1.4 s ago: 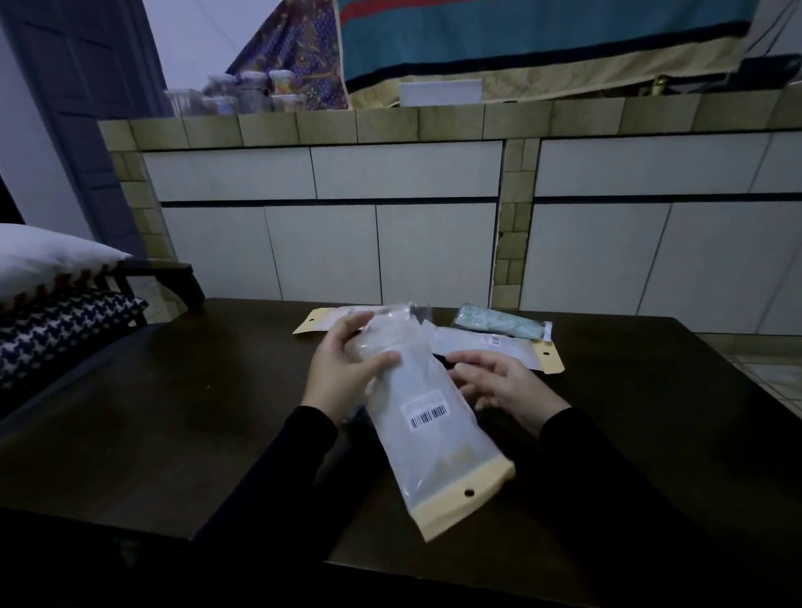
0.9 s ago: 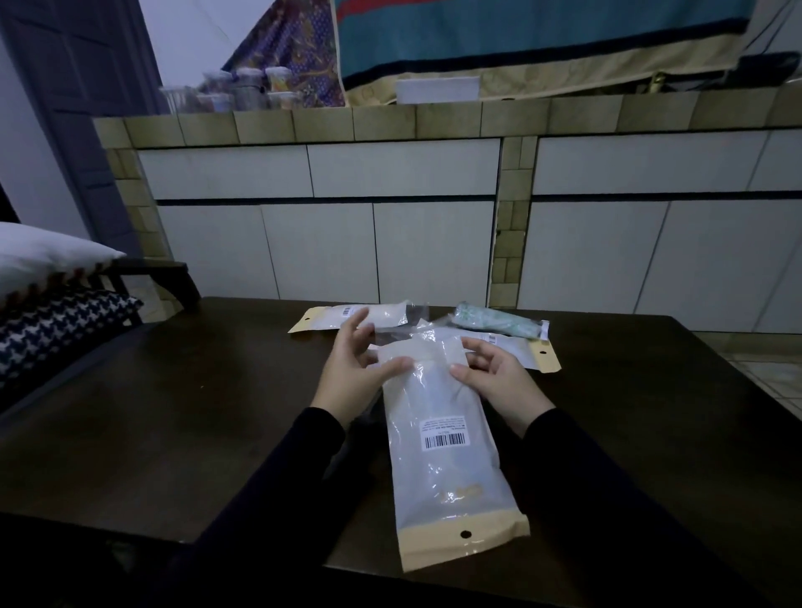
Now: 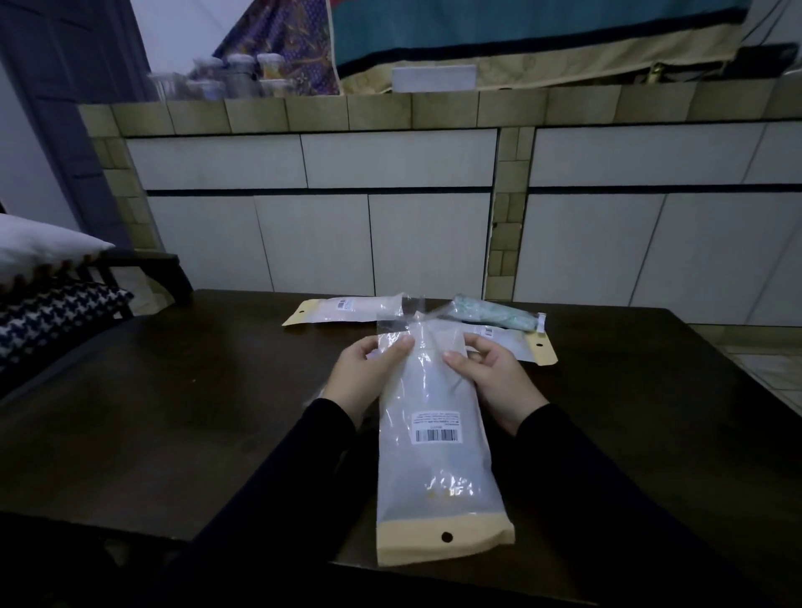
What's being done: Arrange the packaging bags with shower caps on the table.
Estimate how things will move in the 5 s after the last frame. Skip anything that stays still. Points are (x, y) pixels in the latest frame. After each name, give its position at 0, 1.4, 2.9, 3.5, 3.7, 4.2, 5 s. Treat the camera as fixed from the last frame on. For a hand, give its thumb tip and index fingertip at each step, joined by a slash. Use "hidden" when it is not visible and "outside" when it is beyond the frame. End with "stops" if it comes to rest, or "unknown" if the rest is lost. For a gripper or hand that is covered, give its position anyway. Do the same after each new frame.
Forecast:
yellow-topped bag with blue shower cap: (435, 436) (454, 442) (443, 456) (446, 444) (444, 431) (385, 361) (333, 386)
clear bag with grey-purple shower cap: hidden (377, 346) (377, 346) (377, 346) (358, 353) (325, 365) (298, 364)
left hand: (413, 340)/(408, 343) (409, 367)/(407, 360) (413, 396)/(410, 383) (419, 394)/(411, 364) (374, 349)/(384, 354) (321, 369)/(321, 365) (288, 365)/(288, 364)
right hand: (443, 356)/(440, 341) (446, 355)/(444, 348) (445, 371)/(442, 349) (441, 382)/(432, 384) (448, 369)/(441, 374) (402, 319)/(398, 316) (361, 400)/(346, 402)

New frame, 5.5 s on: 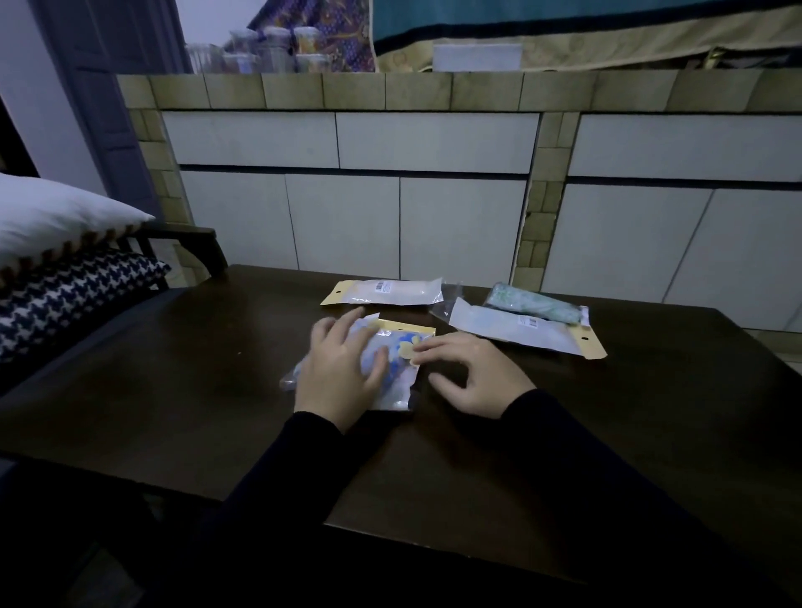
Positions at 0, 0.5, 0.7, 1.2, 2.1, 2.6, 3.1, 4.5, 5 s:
yellow-topped bag with blue shower cap: (386, 364) (384, 362) (384, 362) (384, 362) (384, 362) (384, 362) (384, 362) (405, 350) (398, 356)
yellow-topped bag with blue shower cap: (521, 330) (521, 330) (526, 308) (547, 328) (560, 380) (566, 378) (569, 391) (512, 359) (490, 346)
clear bag with grey-purple shower cap: (305, 369) (320, 353) stops
left hand: (384, 345)/(379, 324) (486, 336)/(456, 339) (474, 328)/(454, 336) (468, 310)/(463, 311) (503, 330)/(494, 309) (504, 347)/(517, 325) (517, 351)/(520, 330) (410, 350)/(404, 340) (400, 356)/(397, 344)
right hand: (431, 376)/(412, 359) (527, 319)/(520, 311) (509, 307)/(503, 299) (509, 311)/(508, 309) (512, 320)/(505, 318) (519, 338)/(511, 346) (512, 317)/(508, 321) (514, 314)/(506, 302) (517, 363)/(492, 347)

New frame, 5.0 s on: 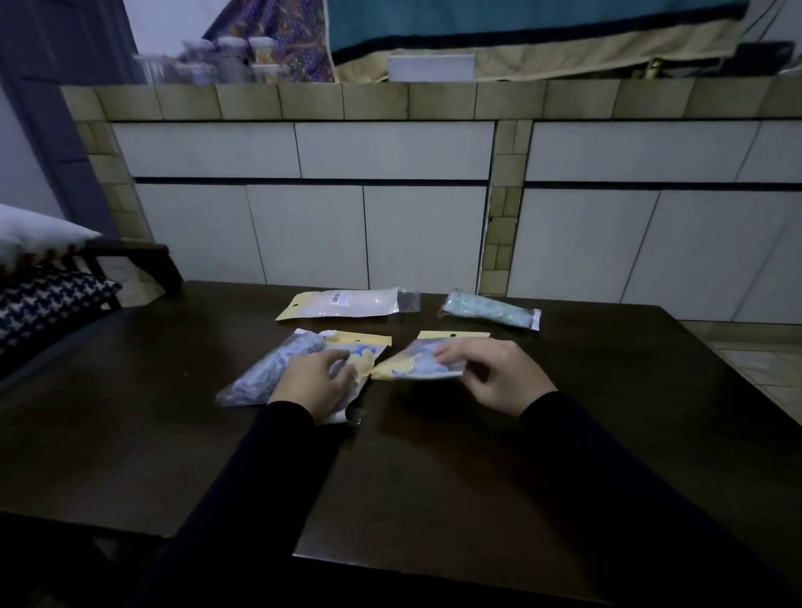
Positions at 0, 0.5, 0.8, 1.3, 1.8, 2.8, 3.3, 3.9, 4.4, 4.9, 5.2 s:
yellow-topped bag with blue shower cap: (343, 370) (343, 363) (351, 371) (346, 379) (337, 394) (344, 371) (355, 337) stops
yellow-topped bag with blue shower cap: (429, 357) (400, 375) (402, 372) (405, 378) (407, 375) (402, 372) (398, 387) stops
yellow-topped bag with pink shower cap: (346, 303) (346, 303) (346, 303) (346, 303) (346, 303) (346, 303) (346, 303) (345, 300) (371, 278) (398, 288) (395, 318)
left hand: (350, 369)/(348, 357) (344, 343)/(343, 334) (358, 349)/(356, 339) (339, 422)/(372, 369) (333, 476)/(356, 387) (349, 406)/(350, 370) (387, 327)/(386, 321) (373, 313)/(373, 312) (360, 281)/(364, 277) (354, 292)/(357, 294) (373, 338)/(373, 308)
right hand: (463, 371)/(437, 357) (443, 396)/(417, 403) (425, 393)/(397, 375) (399, 399)/(395, 369) (399, 393)/(390, 365) (382, 402)/(382, 370) (432, 338)/(428, 328) (392, 301)/(396, 310) (383, 275)/(382, 274) (404, 302)/(415, 276) (411, 324)/(413, 306)

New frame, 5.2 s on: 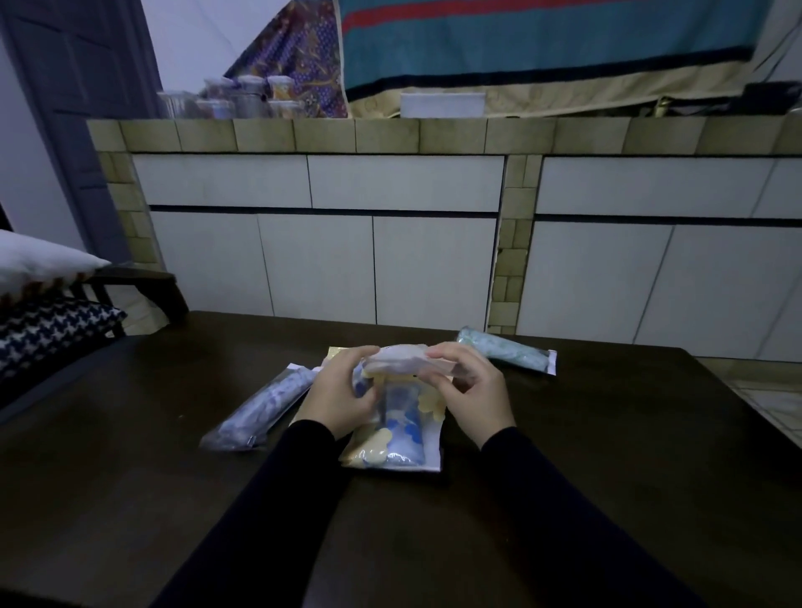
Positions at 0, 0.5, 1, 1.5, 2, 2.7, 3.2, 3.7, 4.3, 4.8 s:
yellow-topped bag with blue shower cap: (353, 382) (353, 382) (353, 382) (353, 382) (353, 382) (353, 382) (353, 382) (337, 403) (350, 401) (353, 408)
yellow-topped bag with pink shower cap: (403, 362) (396, 383) (405, 388) (411, 392) (423, 383) (406, 324) (420, 355) (444, 361) (482, 396) (499, 430)
left hand: (379, 382)/(380, 350) (381, 403)/(378, 366) (387, 392)/(391, 401) (395, 385)/(391, 394) (422, 393)/(418, 394) (378, 356)/(382, 363) (390, 379)/(390, 386) (362, 411)/(359, 395) (361, 429)/(369, 392) (411, 451)/(385, 407)
right hand: (420, 370)/(423, 352) (416, 393)/(416, 380) (425, 395)/(422, 404) (434, 379)/(431, 393) (434, 389)/(430, 385) (426, 372)/(431, 348) (437, 374)/(434, 379) (457, 383)/(459, 379) (499, 405)/(503, 406) (509, 438)/(526, 449)

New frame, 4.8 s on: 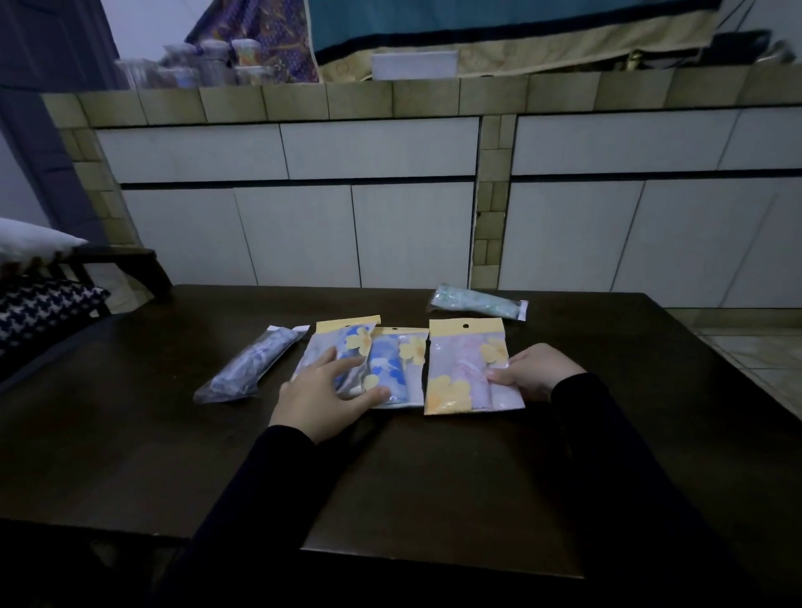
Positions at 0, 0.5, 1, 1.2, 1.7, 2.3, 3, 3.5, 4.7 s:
yellow-topped bag with blue shower cap: (336, 355) (325, 354) (314, 364) stops
clear bag with green shower cap: (477, 302) (477, 302) (477, 302) (479, 282) (476, 272) (497, 254) (520, 289) (516, 297) (508, 319)
left hand: (391, 387)/(367, 354) (375, 384)/(350, 350) (426, 311)/(419, 303) (426, 304)/(419, 296) (430, 290)/(429, 289) (418, 260)/(429, 258) (461, 281)/(463, 273) (467, 294)/(468, 296) (460, 301)/(467, 295)
right hand: (481, 375)/(498, 384) (468, 371)/(484, 380) (481, 307)/(480, 303) (477, 303)/(478, 291) (470, 296)/(470, 279) (479, 277)/(488, 251) (477, 300)/(476, 285) (470, 312)/(473, 287) (489, 303)/(489, 294)

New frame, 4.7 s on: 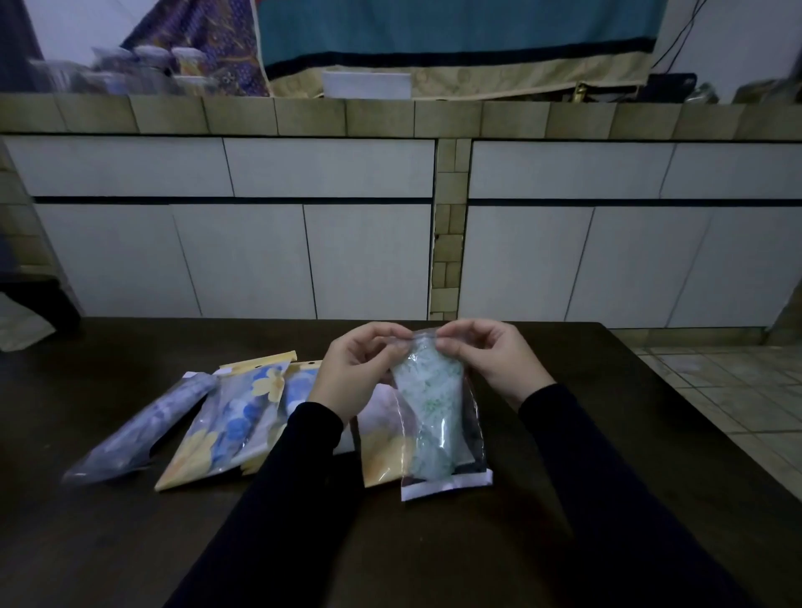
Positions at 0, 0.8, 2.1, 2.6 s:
yellow-topped bag with pink shower cap: (382, 434) (382, 434) (397, 410) (396, 421)
clear bag with green shower cap: (437, 414) (426, 427) (475, 418) (457, 424)
left hand: (404, 346)/(411, 339) (387, 345)/(402, 346) (410, 457)/(372, 405) (346, 404)/(327, 375)
right hand: (436, 347)/(436, 337) (449, 361)/(435, 360) (496, 452)/(477, 430) (457, 426)/(443, 401)

